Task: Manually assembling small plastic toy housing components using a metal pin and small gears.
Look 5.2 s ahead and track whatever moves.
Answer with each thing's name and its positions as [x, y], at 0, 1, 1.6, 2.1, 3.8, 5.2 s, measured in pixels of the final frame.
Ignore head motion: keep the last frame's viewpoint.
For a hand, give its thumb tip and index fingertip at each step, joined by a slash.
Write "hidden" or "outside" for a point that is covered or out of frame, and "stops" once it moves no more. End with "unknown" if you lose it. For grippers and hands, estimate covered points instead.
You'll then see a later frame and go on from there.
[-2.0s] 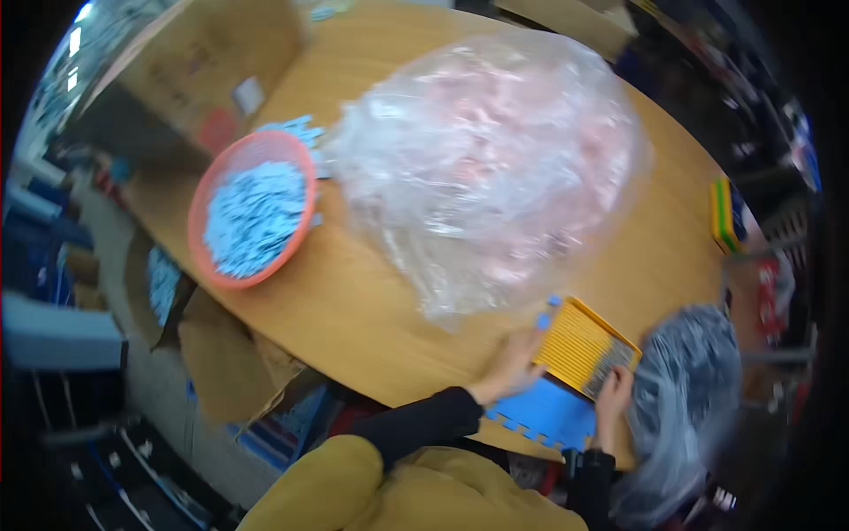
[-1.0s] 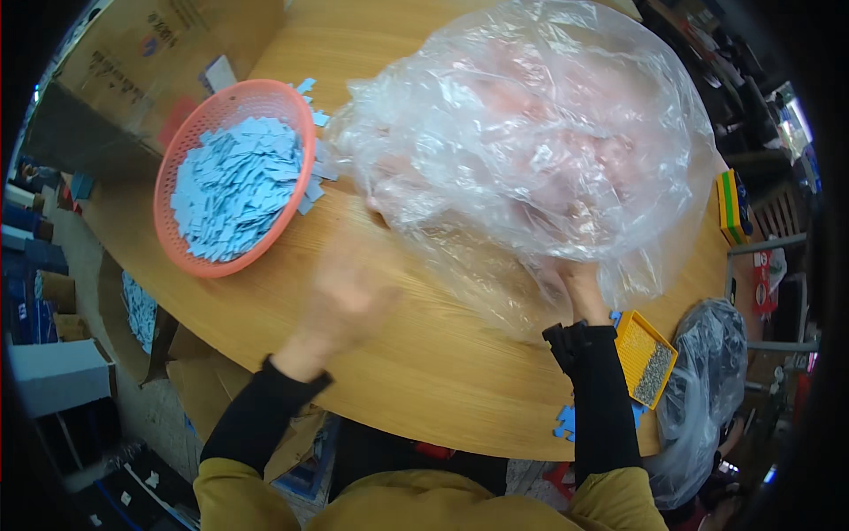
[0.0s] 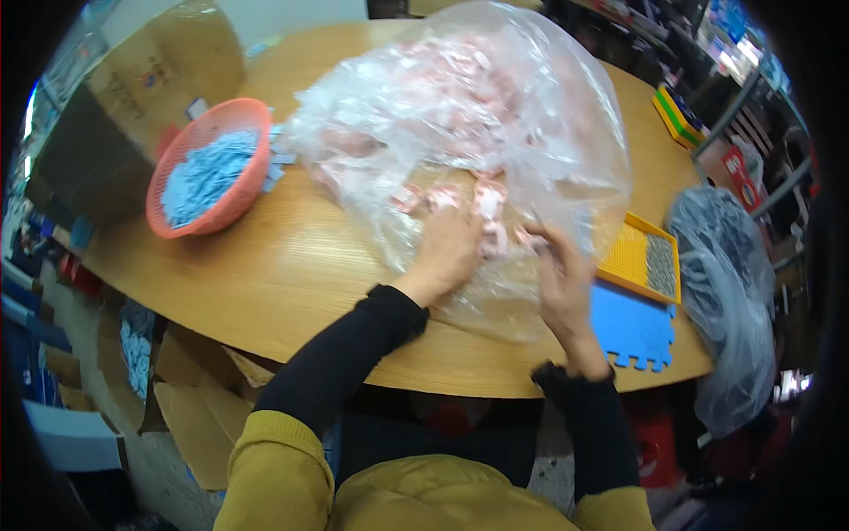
large clear plastic bag of pink housings: [464, 153] [477, 255] stops
pink plastic toy housing: [444, 199] [301, 296] [295, 286] [319, 319] [389, 389] [378, 370]
small black-handled screwdriver: hidden hidden hidden [489, 435] hidden [393, 363]
left hand: [487, 251]/[481, 223] [296, 318]/[292, 285] [289, 309]/[282, 280] [290, 310]/[329, 297] [388, 415]/[395, 374] [376, 371]/[382, 335]
right hand: [541, 249]/[534, 230] [382, 292]/[378, 294] [465, 356]/[461, 353] [495, 442]/[492, 441] outside [428, 378]/[397, 359]

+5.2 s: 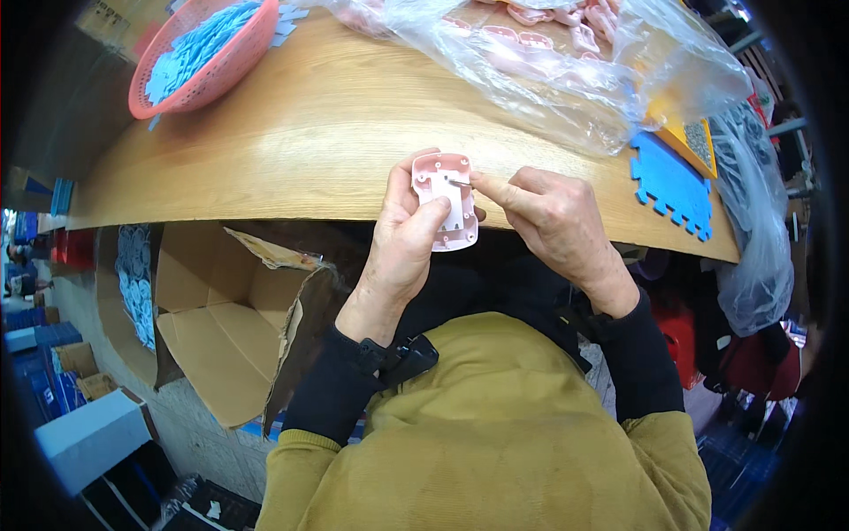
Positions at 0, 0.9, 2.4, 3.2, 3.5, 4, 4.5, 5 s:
pink plastic toy housing: [446, 200] [469, 178] [482, 164] [475, 177] [483, 176] [486, 181] [488, 175] [482, 169]
small black-handled screwdriver: [467, 185] [495, 150] [513, 124] [523, 139] [517, 139] [516, 141] [520, 138] [524, 120]
left hand: [446, 199]/[444, 156] [462, 165]/[475, 141] [473, 154]/[484, 143] [477, 168]/[472, 134] [483, 170]/[477, 129] [486, 176]/[478, 132] [489, 165]/[474, 120] [481, 163]/[452, 121]
right hand: [510, 202]/[475, 174] [515, 166]/[503, 138] [505, 140]/[488, 121] [509, 159]/[503, 123] [500, 168]/[500, 129] [500, 164]/[502, 134] [502, 158]/[506, 127] [511, 137]/[491, 131]

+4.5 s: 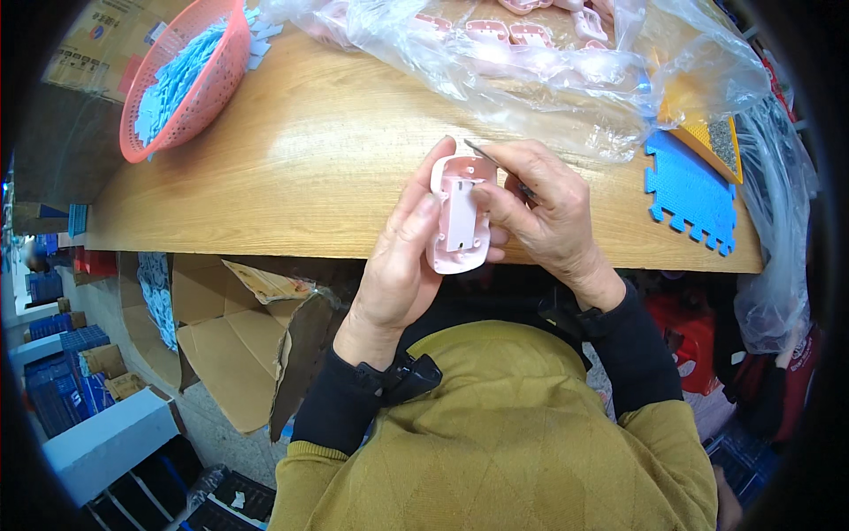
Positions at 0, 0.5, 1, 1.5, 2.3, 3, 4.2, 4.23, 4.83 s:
pink plastic toy housing: [460, 214] [458, 203] [458, 202] [457, 204] [425, 203] [424, 202] [454, 219] [454, 218] [453, 204]
small black-handled screwdriver: [499, 166] [505, 142] [503, 152] [497, 148] [446, 187] [440, 180] [433, 196] [433, 196] [445, 186]
left hand: [456, 209]/[447, 145] [456, 197]/[425, 146] [422, 194]/[438, 156] [450, 198]/[420, 151] [433, 201]/[410, 146] [428, 195]/[408, 145] [456, 223]/[455, 162] [457, 222]/[455, 163] [452, 200]/[445, 142]
right hand: [478, 192]/[481, 154] [490, 164]/[468, 157] [485, 165]/[468, 154] [479, 168]/[465, 155] [489, 209]/[456, 179] [470, 207]/[447, 171] [460, 196]/[459, 184] [459, 196]/[464, 187] [463, 181]/[456, 164]

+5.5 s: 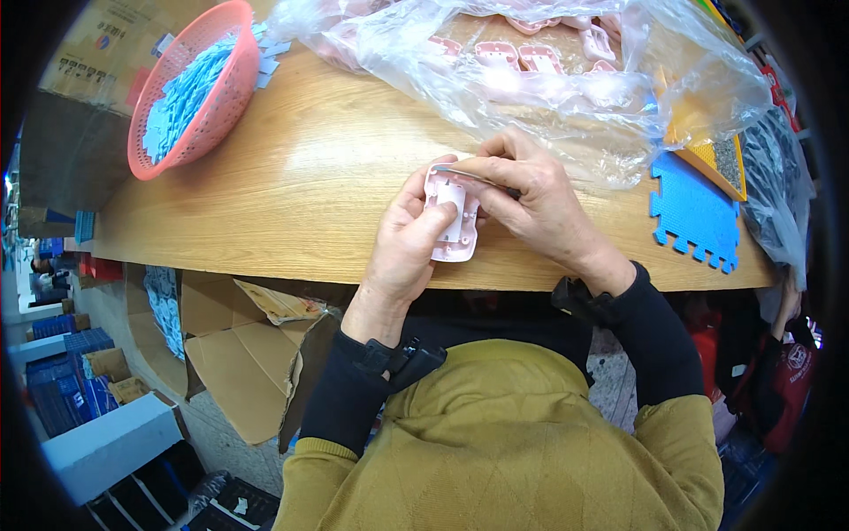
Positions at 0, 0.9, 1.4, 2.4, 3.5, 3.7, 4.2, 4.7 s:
pink plastic toy housing: [452, 212] [439, 207] [443, 196] [449, 184] [420, 232] [435, 238] [458, 242] [470, 238]
small black-handled screwdriver: [480, 179] [442, 210] [485, 173] [504, 136] [442, 193] [435, 214] [433, 223] [470, 183]
left hand: [453, 200]/[456, 161] [444, 193]/[442, 158] [437, 187]/[433, 144] [419, 166]/[418, 140] [392, 221]/[395, 177] [407, 224]/[416, 185] [423, 229]/[438, 184] [446, 221]/[456, 171]
right hand: [476, 188]/[455, 164] [456, 203]/[449, 187] [460, 188]/[445, 159] [492, 162]/[477, 154] [433, 215]/[426, 203] [445, 228]/[435, 213] [456, 230]/[437, 212] [467, 214]/[456, 204]

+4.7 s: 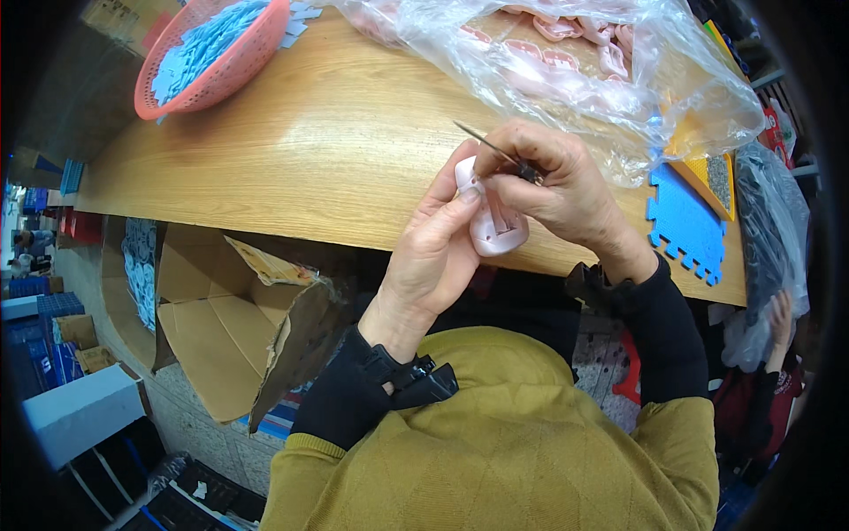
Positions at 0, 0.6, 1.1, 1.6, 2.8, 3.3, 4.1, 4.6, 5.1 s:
pink plastic toy housing: [490, 208] [481, 221] [475, 216] [464, 207] [340, 173] [327, 182] [467, 211] [485, 211] [483, 208]
small black-handled screwdriver: [501, 153] [497, 176] [471, 196] [491, 152] [472, 182] [455, 267] [516, 172] [518, 178] [514, 181]
small metal spring contact: [448, 227] [448, 227] [448, 227] [448, 227] [448, 227] [449, 245] [489, 184] [504, 186] [504, 183]
left hand: [472, 186]/[481, 145] [454, 186]/[490, 172] [445, 184]/[472, 165] [443, 184]/[462, 152] [302, 167]/[324, 145] [293, 178]/[310, 154] [454, 196]/[467, 176] [473, 190]/[485, 174] [465, 189]/[481, 173]
right hand: [494, 181]/[486, 170] [496, 195]/[493, 180] [489, 204]/[482, 181] [485, 179]/[476, 151] [465, 202]/[465, 193] [469, 269]/[459, 244] [497, 189]/[493, 176] [510, 189]/[519, 184] [511, 191]/[514, 182]

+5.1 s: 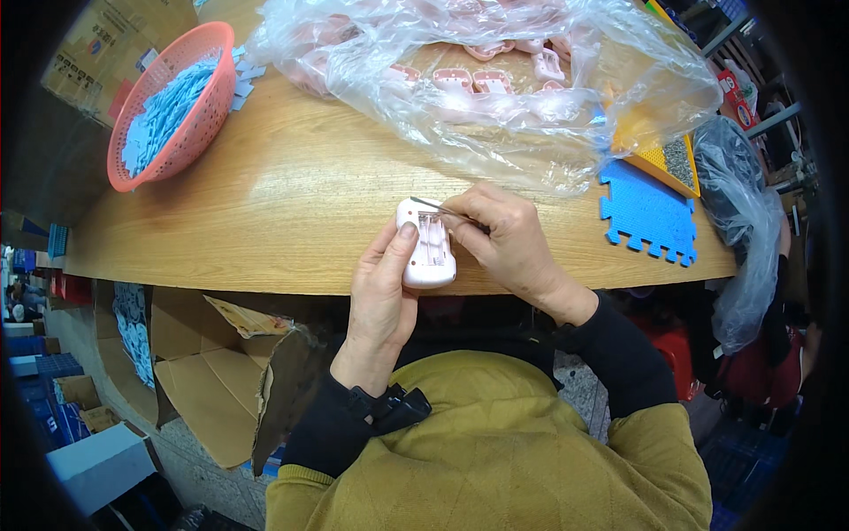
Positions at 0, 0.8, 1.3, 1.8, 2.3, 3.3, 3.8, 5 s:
pink plastic toy housing: [426, 243] [428, 245] [417, 241] [420, 240] [410, 240] [401, 233] stops
small black-handled screwdriver: [451, 212] [437, 204] [450, 190] [418, 205] [406, 199] [420, 182] [417, 194] [415, 194]
small metal spring contact: [438, 218] [427, 216] [421, 215] hidden hidden [401, 203] [409, 211] [418, 223]
left hand: [406, 228]/[421, 209] [417, 231]/[424, 206] [397, 222]/[421, 202] [408, 227]/[416, 202] [398, 227]/[404, 199] [380, 217]/[394, 194] [389, 227]/[402, 201] [411, 229]/[412, 224]
right hand: [449, 223]/[451, 213] [444, 217]/[449, 200] [445, 209]/[441, 198] [435, 219]/[446, 208] [426, 216]/[436, 202] [417, 201]/[424, 188] [420, 210]/[426, 197] [429, 222]/[433, 223]

